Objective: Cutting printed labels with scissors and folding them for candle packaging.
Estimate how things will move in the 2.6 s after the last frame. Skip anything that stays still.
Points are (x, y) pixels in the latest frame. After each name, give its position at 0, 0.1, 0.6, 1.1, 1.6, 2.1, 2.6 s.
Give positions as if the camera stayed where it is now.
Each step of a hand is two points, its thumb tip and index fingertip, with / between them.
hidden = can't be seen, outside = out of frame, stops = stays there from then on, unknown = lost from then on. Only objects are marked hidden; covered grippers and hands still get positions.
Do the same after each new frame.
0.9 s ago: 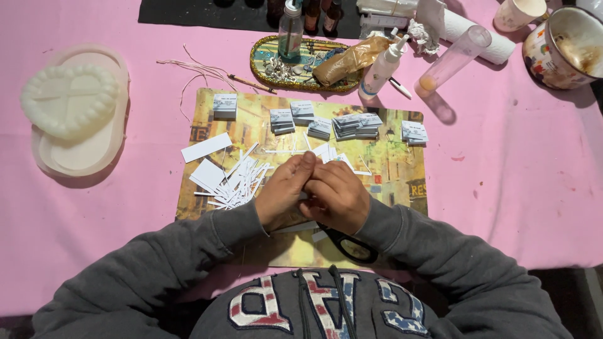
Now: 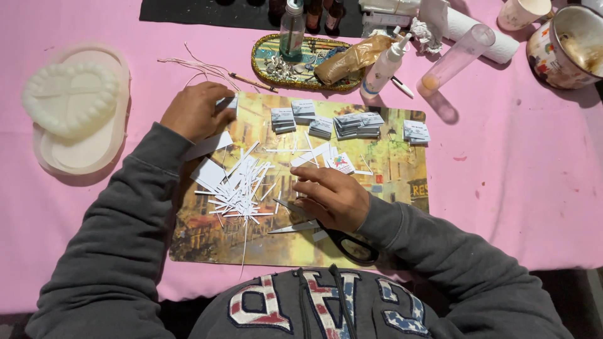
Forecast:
small stack of printed paper labels: (227, 103) (223, 107) (310, 159) (320, 175) (322, 171) (307, 187) (297, 186)
left hand: (233, 115)/(230, 95) (223, 104)/(227, 95) (309, 179)/(319, 164) (305, 174)/(315, 162) (307, 177)/(305, 168) (295, 157)/(323, 183) (283, 151)/(314, 180)
right hand: (302, 204)/(297, 187) (302, 204)/(297, 187) (327, 159)/(318, 152) (330, 160)/(319, 152) (327, 160)/(310, 156) (314, 199)/(315, 191) (293, 211)/(301, 183)

